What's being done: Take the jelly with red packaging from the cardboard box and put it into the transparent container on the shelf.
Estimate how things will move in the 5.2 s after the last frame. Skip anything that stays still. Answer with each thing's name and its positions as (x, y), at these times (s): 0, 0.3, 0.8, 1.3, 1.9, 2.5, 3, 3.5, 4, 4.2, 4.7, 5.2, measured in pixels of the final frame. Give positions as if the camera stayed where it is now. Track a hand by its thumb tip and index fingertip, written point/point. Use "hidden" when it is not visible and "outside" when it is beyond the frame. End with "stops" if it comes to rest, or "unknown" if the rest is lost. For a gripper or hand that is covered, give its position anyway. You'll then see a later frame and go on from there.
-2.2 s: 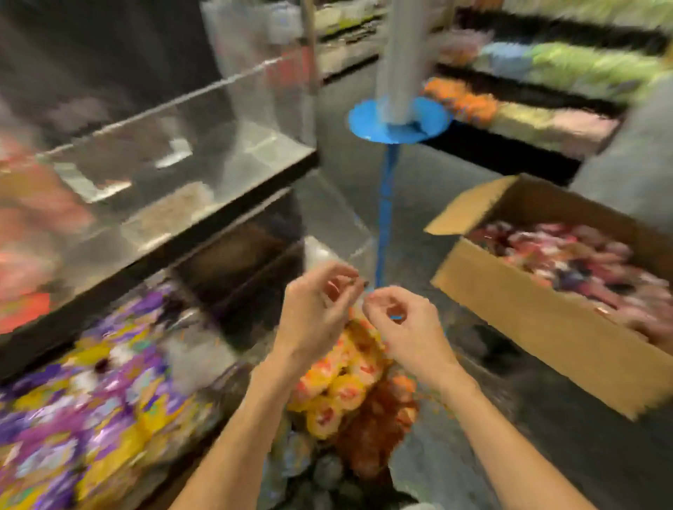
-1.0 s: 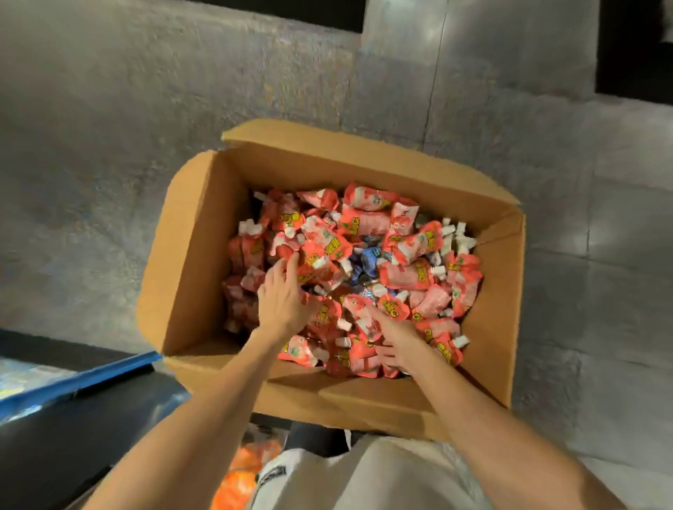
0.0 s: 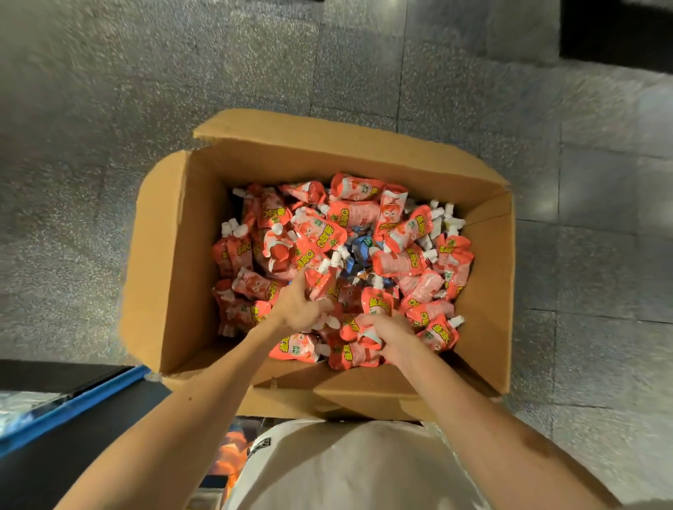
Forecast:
bunch of red jelly pouches: (319, 286) (317, 294) (372, 467) hidden hidden hidden hidden hidden hidden hidden hidden hidden
red jelly pouch: (366, 326) (380, 308) (467, 423) hidden hidden hidden hidden hidden hidden hidden hidden hidden
left hand: (328, 302)/(317, 279) (329, 305)/(327, 290) (412, 461)/(371, 366) unknown
right hand: (349, 323)/(371, 316) (361, 313)/(367, 310) (455, 440)/(422, 381) unknown

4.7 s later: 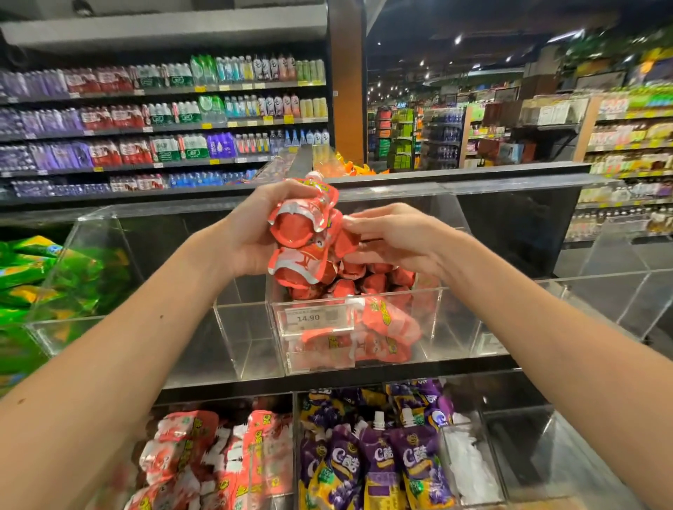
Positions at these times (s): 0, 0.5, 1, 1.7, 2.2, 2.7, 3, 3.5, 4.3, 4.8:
bunch of red jelly pouches: (305, 237) (269, 238) (294, 224) (330, 269) (335, 284) (344, 285) (447, 319) hidden hidden hidden
left hand: (322, 197)/(334, 218) (297, 209)/(298, 229) (303, 198)/(302, 210) (323, 295)/(317, 276) (309, 300)/(315, 308) (347, 301)/(327, 310) (452, 282)/(458, 290) outside outside outside
right hand: (342, 227)/(335, 231) (326, 233)/(341, 240) (317, 192)/(308, 227) (373, 239)/(377, 247) (397, 287)/(397, 293) (348, 249)/(361, 278) (484, 314)/(475, 318) outside outside outside

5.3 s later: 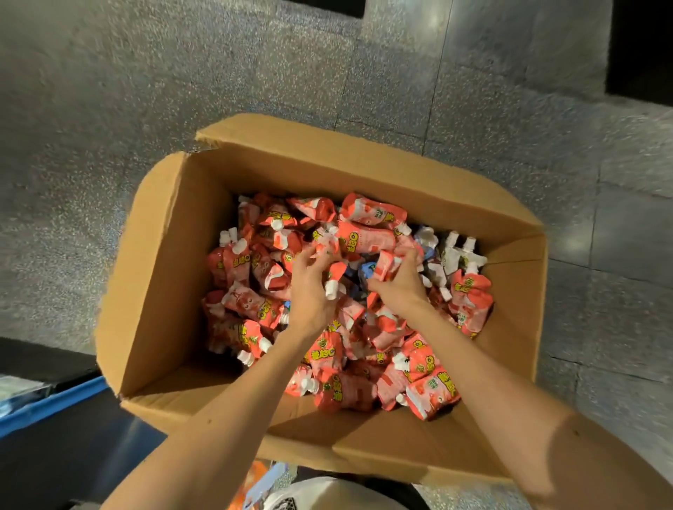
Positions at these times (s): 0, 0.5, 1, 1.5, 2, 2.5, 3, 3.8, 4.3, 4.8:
bunch of red jelly pouches: (328, 263) (307, 335) hidden hidden hidden hidden hidden hidden hidden hidden
left hand: (348, 276)/(342, 257) (300, 354)/(293, 346) unknown
right hand: (369, 279)/(408, 248) (317, 337)/(336, 275) unknown

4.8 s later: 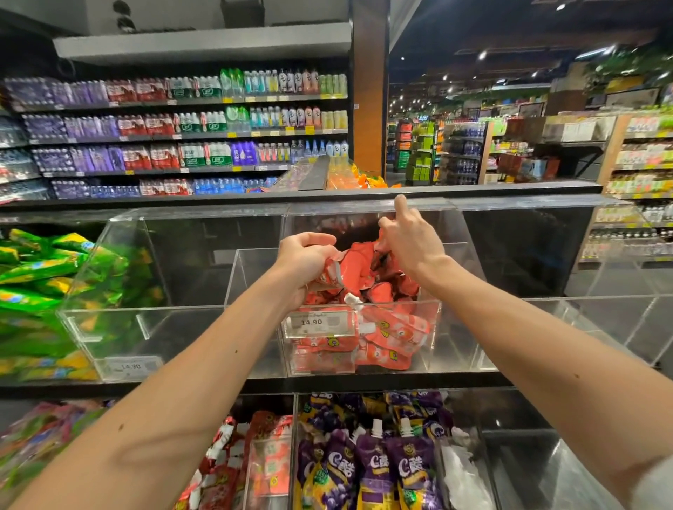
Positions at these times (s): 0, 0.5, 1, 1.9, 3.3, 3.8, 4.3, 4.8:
bunch of red jelly pouches: (349, 267) (354, 267) (355, 258) (446, 208) (420, 279) hidden hidden hidden
left hand: (336, 253)/(337, 243) (344, 254)/(343, 240) (336, 245)/(337, 239) (441, 206)/(440, 191) (532, 300)/(525, 320) unknown
right hand: (404, 240)/(389, 224) (398, 246)/(396, 235) (350, 293)/(346, 256) (424, 230)/(428, 207) (536, 335)/(543, 352) unknown

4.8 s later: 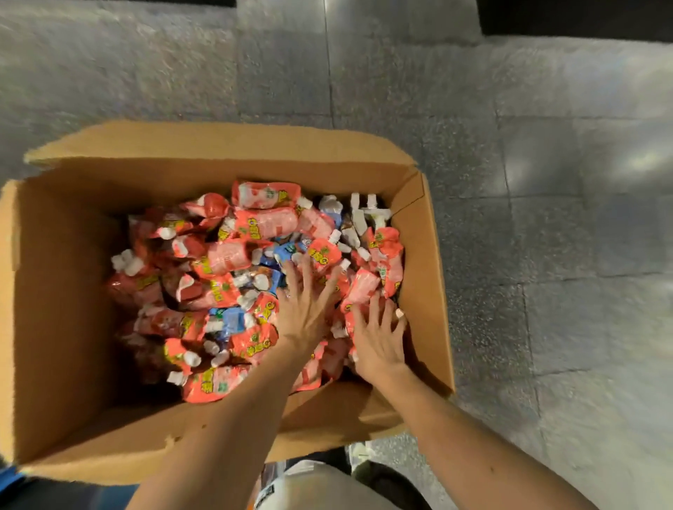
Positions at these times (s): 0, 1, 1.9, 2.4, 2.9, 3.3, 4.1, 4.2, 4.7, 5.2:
bunch of red jelly pouches: (316, 294) (222, 318) hidden hidden hidden hidden hidden hidden outside outside
bunch of red jelly pouches: (363, 310) (326, 323) hidden hidden hidden hidden hidden hidden outside outside
white price tag: hidden (276, 306) outside outside outside outside outside outside outside hidden
left hand: (319, 313)/(332, 262) (238, 330)/(237, 318) unknown
right hand: (356, 359)/(357, 302) (306, 341)/(324, 302) unknown

